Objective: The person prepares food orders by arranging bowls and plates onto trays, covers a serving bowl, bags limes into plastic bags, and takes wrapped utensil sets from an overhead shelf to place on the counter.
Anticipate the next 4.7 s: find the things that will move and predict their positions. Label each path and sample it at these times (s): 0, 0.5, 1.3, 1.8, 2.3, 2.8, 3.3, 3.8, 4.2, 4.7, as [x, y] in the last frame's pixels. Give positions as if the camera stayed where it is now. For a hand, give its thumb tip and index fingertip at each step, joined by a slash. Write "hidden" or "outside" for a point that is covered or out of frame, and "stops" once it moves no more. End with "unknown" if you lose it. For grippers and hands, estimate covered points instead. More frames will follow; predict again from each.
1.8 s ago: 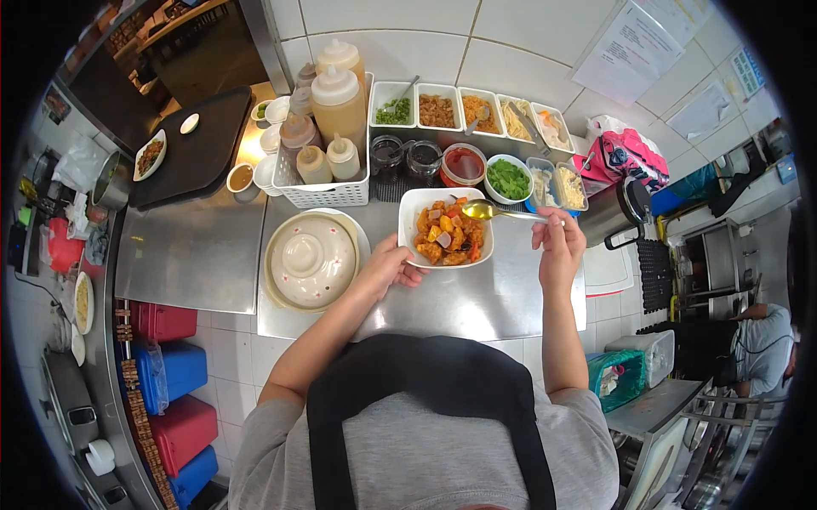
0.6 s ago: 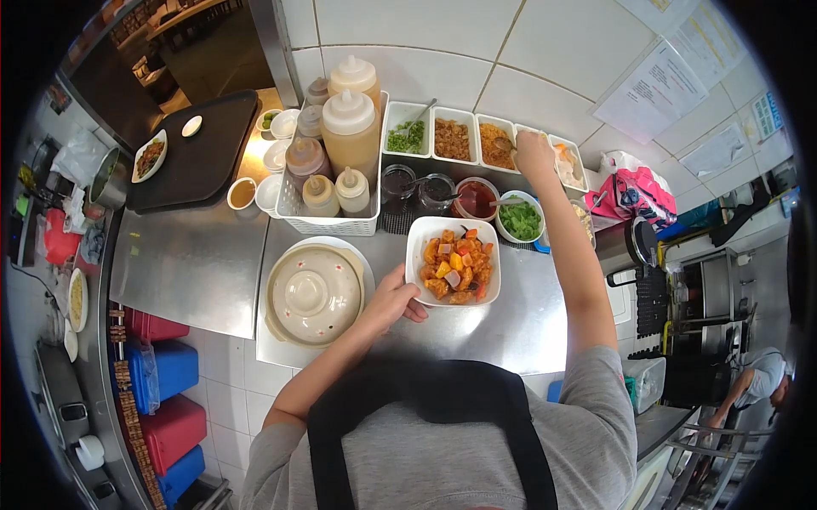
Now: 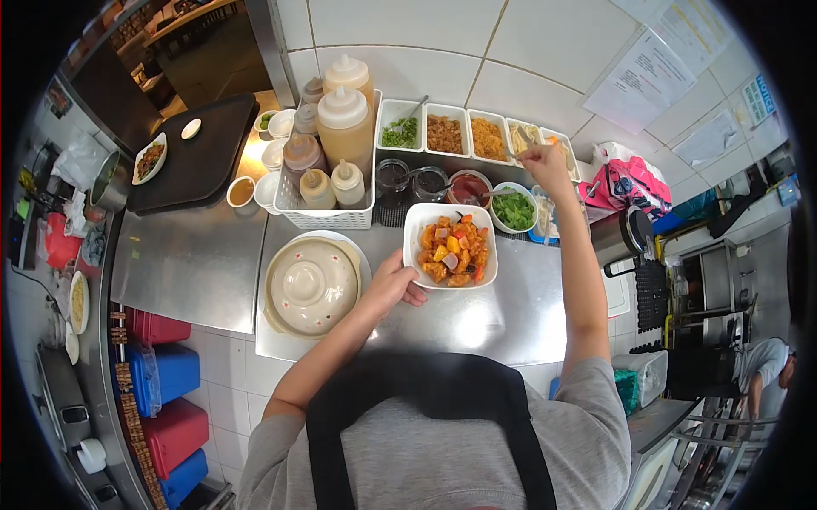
square white bowl of sweet and sour stir-fry: [451, 246] [455, 245] [263, 305] [150, 371] [147, 290] [135, 258] [135, 258] [142, 250] [144, 256] [125, 264]
metal spoon: [513, 154] [497, 210] hidden hidden hidden hidden hidden hidden hidden hidden
beige lidded clay pot on a white plate: [314, 284] [314, 284] [271, 293] [245, 298] [177, 286] [155, 260] stops
large round white plate of fried rice: [79, 302] [79, 302] [79, 302] [79, 302] [79, 302] [79, 302] [78, 303] [81, 307] [91, 285] [117, 263]
left hand: [415, 269]/[421, 249] [420, 267]/[426, 247] [232, 365]/[236, 320] [151, 403]/[149, 380] [137, 317]/[141, 300] [113, 279]/[120, 270] [82, 322]/[87, 325] [83, 329]/[84, 324] [85, 318]/[89, 305] [102, 290]/[107, 273]
right hand: [525, 158]/[521, 155] [524, 221]/[514, 213] [389, 275]/[384, 257] [298, 293]/[302, 266] [223, 267]/[232, 245] [141, 174]/[130, 152] [105, 223]/[103, 209] [124, 270]/[126, 259] [121, 275]/[123, 262] [182, 267]/[183, 253]

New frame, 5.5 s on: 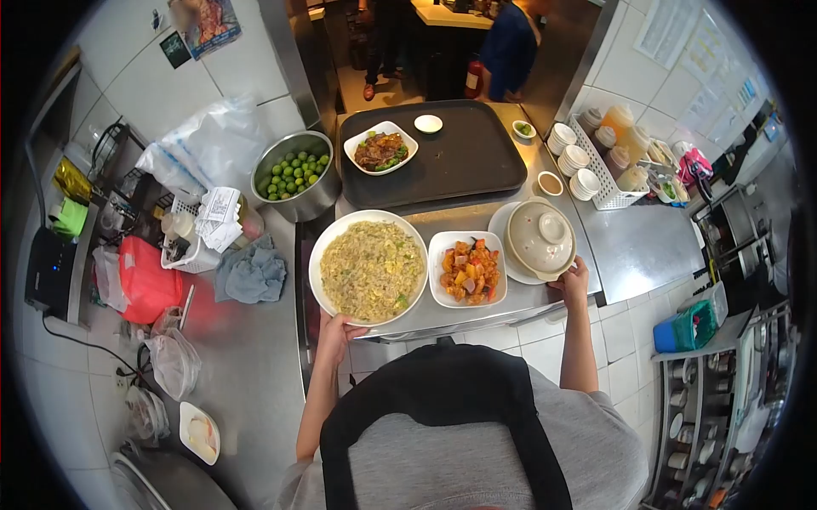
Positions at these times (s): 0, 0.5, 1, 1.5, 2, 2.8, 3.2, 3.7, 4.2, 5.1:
white paper order ticket: hidden hidden hidden hidden hidden [259, 375] [262, 378] [264, 377] [264, 378] [253, 332]
left hand: [347, 312]/[337, 290] [412, 310]/[417, 309] [451, 281]/[462, 282] [301, 353]/[314, 367] [248, 406]/[246, 396] [275, 387]/[257, 376] [281, 388]/[255, 378] [284, 387]/[255, 378] [285, 387]/[255, 378] [260, 356]/[210, 337]
right hand: [558, 262]/[565, 251] [561, 262]/[568, 250] [584, 251]/[587, 242] outside unknown

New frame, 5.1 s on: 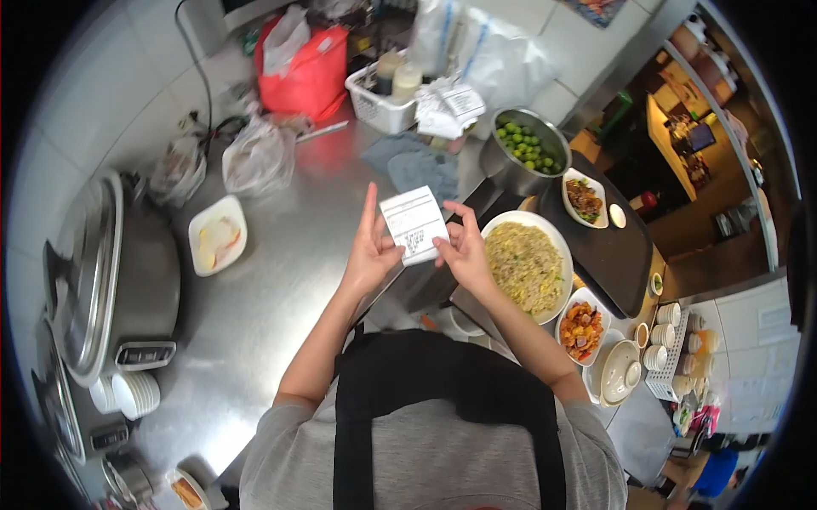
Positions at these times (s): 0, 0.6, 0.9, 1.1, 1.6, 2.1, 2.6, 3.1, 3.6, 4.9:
square white bowl of fried cutlet slices: [188, 492] [188, 492] [188, 492] [188, 492] [188, 492] [165, 455] [269, 402] [628, 339] [623, 381] [624, 365]
left hand: [401, 248]/[370, 184] [413, 253]/[409, 225] [409, 251]/[406, 226] [403, 251]/[400, 228] [194, 412]/[192, 403] [174, 432]/[180, 429] [248, 396]/[240, 390] [499, 321]/[500, 290] [551, 364]/[556, 343] [536, 359]/[539, 332]

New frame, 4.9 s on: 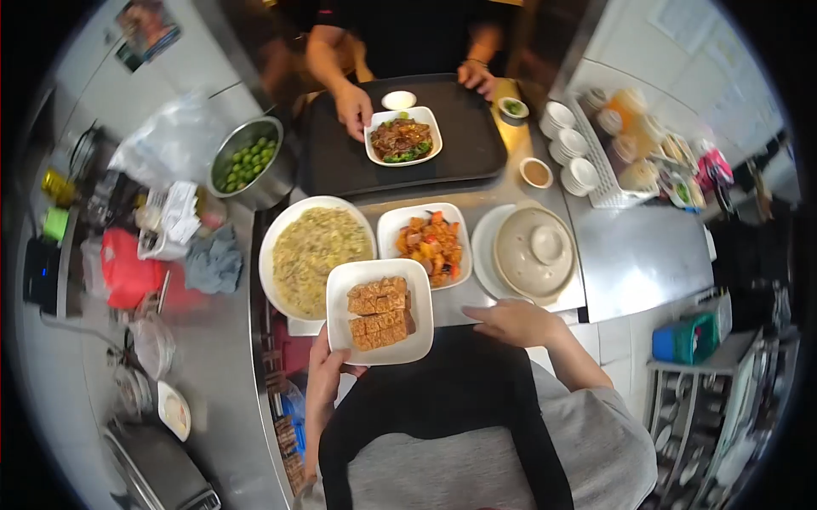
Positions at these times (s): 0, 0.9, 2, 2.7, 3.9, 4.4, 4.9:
square white bowl of sweet and sour stir-fry: [426, 245] [426, 245] [426, 248] [366, 86] [316, 107] stops
large round white plate of fried rice: [315, 256] [315, 256] [312, 258] [303, 259] [323, 70] stops
square white bowl of fried cutlet slices: [379, 312] [333, 152] stops
left hand: [345, 348]/[344, 314] [312, 168]/[320, 169] [280, 301]/[276, 275] [277, 302]/[274, 276] [228, 310]/[220, 300] [235, 313]/[225, 301] [269, 285]/[248, 253]
right hand: [480, 324]/[473, 317] [465, 334]/[452, 319] [424, 212]/[419, 207] [389, 76]/[389, 75] unknown

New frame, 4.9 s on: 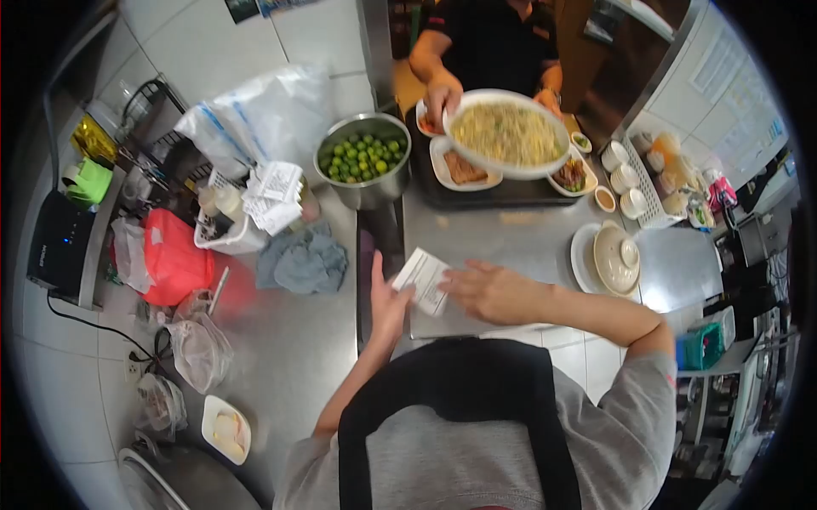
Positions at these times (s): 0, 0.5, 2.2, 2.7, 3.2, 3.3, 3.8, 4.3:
white paper order ticket: [423, 280] [446, 269] hidden hidden hidden hidden hidden hidden
left hand: [414, 282]/[380, 249] [438, 287]/[437, 267] [362, 297]/[360, 290] unknown

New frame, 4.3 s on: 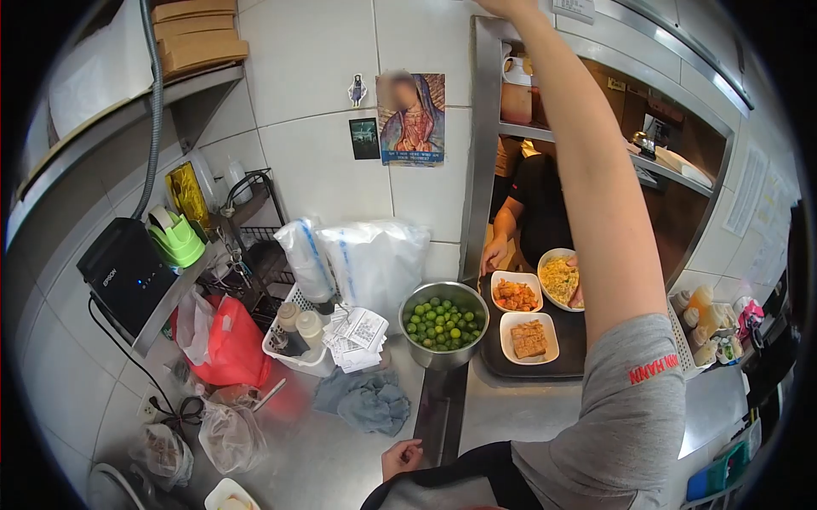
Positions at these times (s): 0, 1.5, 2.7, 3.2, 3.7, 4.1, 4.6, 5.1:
beige lidded clay pot on a white plate: [640, 421] [640, 421] [610, 414] stops
left hand: [420, 447]/[418, 438] [365, 446]/[339, 428] [556, 447]/[545, 430] [523, 454]/[511, 436] [507, 459]/[496, 443] [508, 459]/[498, 445] outside outside
right hand: outside [388, 435]/[382, 413] [619, 415]/[618, 403] [620, 421]/[618, 413] [685, 420]/[695, 409] [674, 408]/[686, 396] [671, 401]/[683, 391] [669, 402]/[680, 393]

